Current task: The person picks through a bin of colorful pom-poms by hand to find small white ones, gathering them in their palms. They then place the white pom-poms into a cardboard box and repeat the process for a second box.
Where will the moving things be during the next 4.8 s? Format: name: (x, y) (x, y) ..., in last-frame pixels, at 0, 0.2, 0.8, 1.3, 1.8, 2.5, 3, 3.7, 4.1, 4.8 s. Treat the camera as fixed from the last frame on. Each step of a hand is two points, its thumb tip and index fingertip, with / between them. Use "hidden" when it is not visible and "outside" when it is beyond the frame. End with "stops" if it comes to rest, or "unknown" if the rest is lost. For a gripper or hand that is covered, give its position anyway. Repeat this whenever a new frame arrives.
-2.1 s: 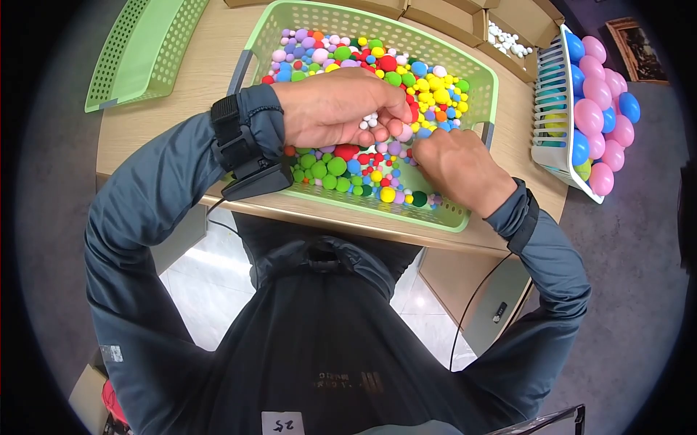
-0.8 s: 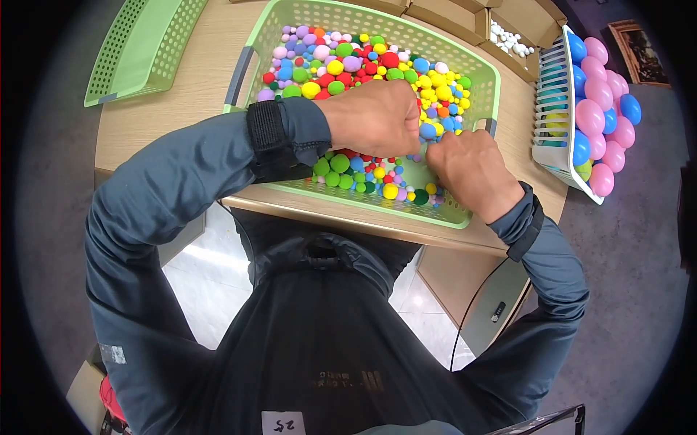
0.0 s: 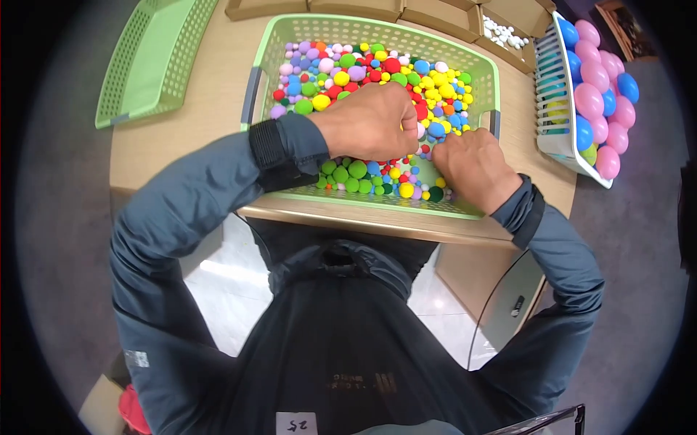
bunch of small white pom-poms: hidden hidden hidden hidden (383, 117) (385, 103) (371, 100) (388, 53) (414, 26) hidden
left hand: (407, 147)/(399, 146) (419, 142)/(409, 141) (446, 154)/(443, 145) (452, 136)/(442, 138) (416, 106)/(416, 113) (397, 57)/(424, 107) (378, 54)/(407, 91) (401, 2)/(432, 43) outside/(444, 18) (489, 84)/(477, 76)
right hand: (449, 165)/(448, 160) (469, 137)/(473, 137) (511, 183)/(519, 183) (486, 167)/(488, 170) (446, 166)/(440, 165) (451, 157)/(451, 160) (456, 142)/(466, 144) (551, 25)/(534, 21) (614, 115)/(593, 88) (465, 179)/(466, 156)

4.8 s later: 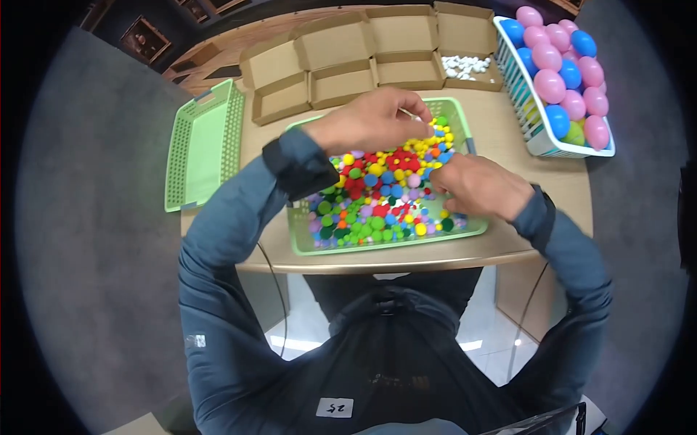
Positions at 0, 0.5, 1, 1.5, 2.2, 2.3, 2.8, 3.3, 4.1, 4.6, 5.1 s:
left hand: (427, 130)/(423, 127) (322, 196)/(323, 186) (368, 204)/(371, 193) (402, 194)/(403, 192) (419, 199)/(421, 193) (413, 194)/(415, 189) (354, 204)/(358, 208) (329, 231)/(339, 221) (313, 184)/(326, 167) (319, 190)/(333, 166) (321, 193)/(333, 171)
right hand: (453, 206)/(447, 188) (440, 206)/(429, 185) (447, 202)/(444, 201) (442, 210)/(441, 210) (458, 179)/(452, 177) (453, 163)/(444, 168) (391, 217)/(390, 217) (402, 216)/(391, 215) (410, 167)/(396, 151) (431, 171)/(403, 151) (445, 167)/(424, 145)

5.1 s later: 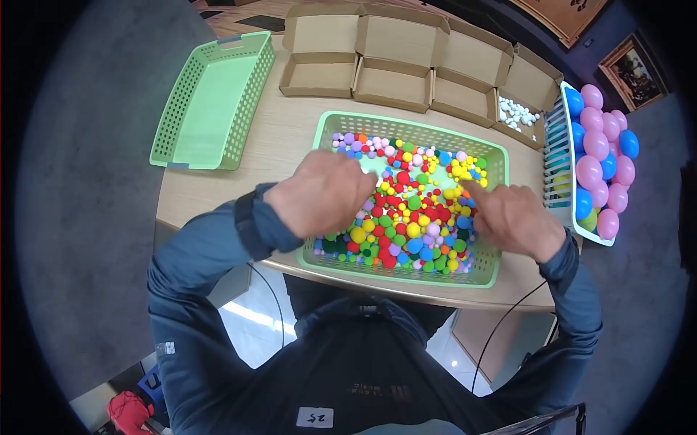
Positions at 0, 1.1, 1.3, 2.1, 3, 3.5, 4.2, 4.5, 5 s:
left hand: (348, 206)/(367, 185) (368, 183)/(395, 145) (367, 184)/(394, 148) (385, 186)/(391, 170) (387, 204)/(395, 189) (385, 206)/(396, 191) (434, 187)/(445, 174) (442, 185)/(454, 173) (447, 190)/(459, 180)
right hand: (483, 223)/(469, 192) (470, 185)/(470, 160) (471, 190)/(473, 165) (473, 184)/(469, 162) (470, 187)/(469, 180) (475, 168)/(475, 168) (474, 164)/(485, 168) (544, 169)/(540, 191) (536, 187)/(531, 203)

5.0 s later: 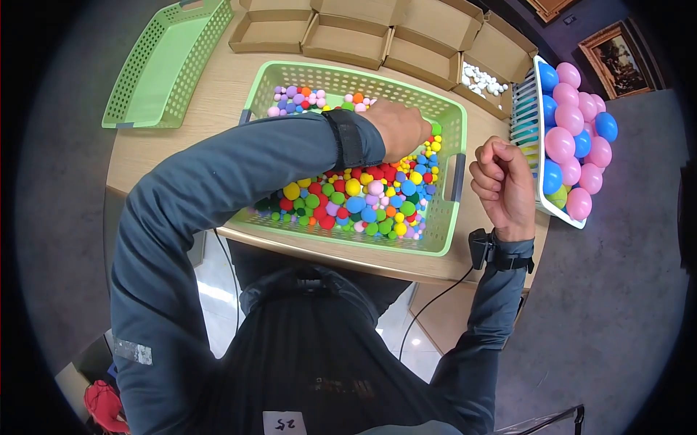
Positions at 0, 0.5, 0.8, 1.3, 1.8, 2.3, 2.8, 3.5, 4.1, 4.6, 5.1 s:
few small white pom-poms: hidden hidden hidden hidden hidden (469, 132) (510, 90) hidden hidden hidden hidden
few small white pom-poms: hidden hidden (347, 105) hidden hidden hidden (362, 112) (448, 70) hidden hidden hidden
left hand: (395, 147)/(409, 137) (389, 118)/(377, 123) (363, 96)/(366, 101) (400, 120)/(390, 123) (391, 141)/(392, 137) (388, 147)/(390, 146) (388, 103)/(380, 106) (476, 41)/(480, 64) (394, 116)/(395, 76) (225, 109)/(228, 94) (238, 121)/(238, 104)
right hand: (497, 143)/(490, 160) (437, 143)/(435, 144) (434, 124)/(429, 120) (423, 141)/(425, 141) (436, 129)/(439, 120) (477, 111)/(468, 120) (533, 78)/(514, 66) (543, 196)/(535, 188) (496, 220)/(493, 213) (390, 153)/(381, 139) (352, 156)/(344, 144)

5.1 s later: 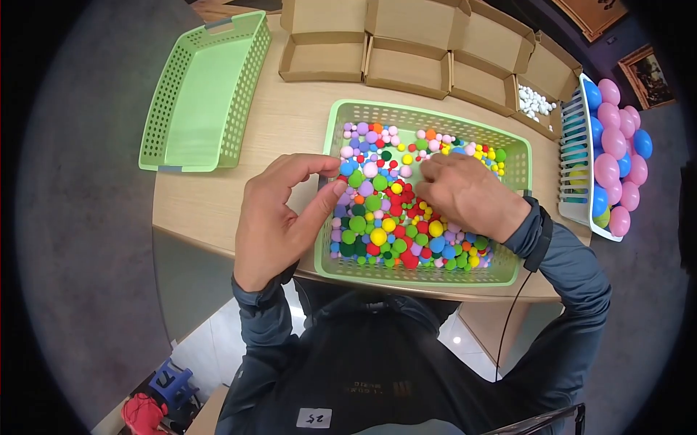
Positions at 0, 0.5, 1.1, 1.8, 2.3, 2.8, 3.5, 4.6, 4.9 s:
left hand: (338, 187)/(331, 165) (364, 222)/(359, 199) (363, 230)/(359, 209) (348, 221)/(340, 203) (357, 220)/(362, 199) (397, 147)/(399, 143) (398, 153)/(400, 149) (308, 114)/(314, 112) (298, 123)/(303, 118)
right hand: (438, 204)/(430, 192) (452, 220)/(442, 211) (431, 215)/(431, 209) (411, 220)/(410, 216) (436, 201)/(437, 200) (458, 170)/(454, 181) (486, 193)/(480, 202) (380, 213)/(368, 188) (376, 249)/(352, 243)

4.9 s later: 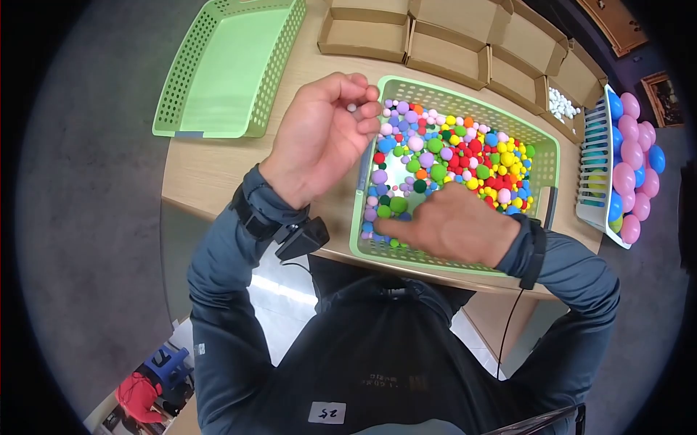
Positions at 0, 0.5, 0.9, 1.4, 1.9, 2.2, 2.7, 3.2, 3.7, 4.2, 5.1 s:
small white pom-pom: (352, 108) (362, 116) (344, 125) (310, 132) (346, 141) (368, 144) hidden hidden hidden hidden hidden
left hand: (356, 89)/(361, 85) (365, 94)/(368, 91) (346, 101)/(347, 98) (309, 111)/(308, 110) (342, 122)/(345, 115) (366, 121)/(372, 113) (451, 206)/(486, 175) (409, 209)/(437, 193) (406, 245)/(431, 236) (415, 221)/(465, 211) (415, 168)/(445, 138)
right hand: (416, 230)/(392, 222) (421, 223)/(390, 209) (415, 186)/(403, 156) (440, 195)/(429, 168) (501, 197)/(512, 178) (488, 218)/(497, 206) (506, 229)/(515, 211) (507, 236)/(479, 223) (493, 249)/(472, 224) (518, 224)/(512, 191) (514, 178)/(498, 144)

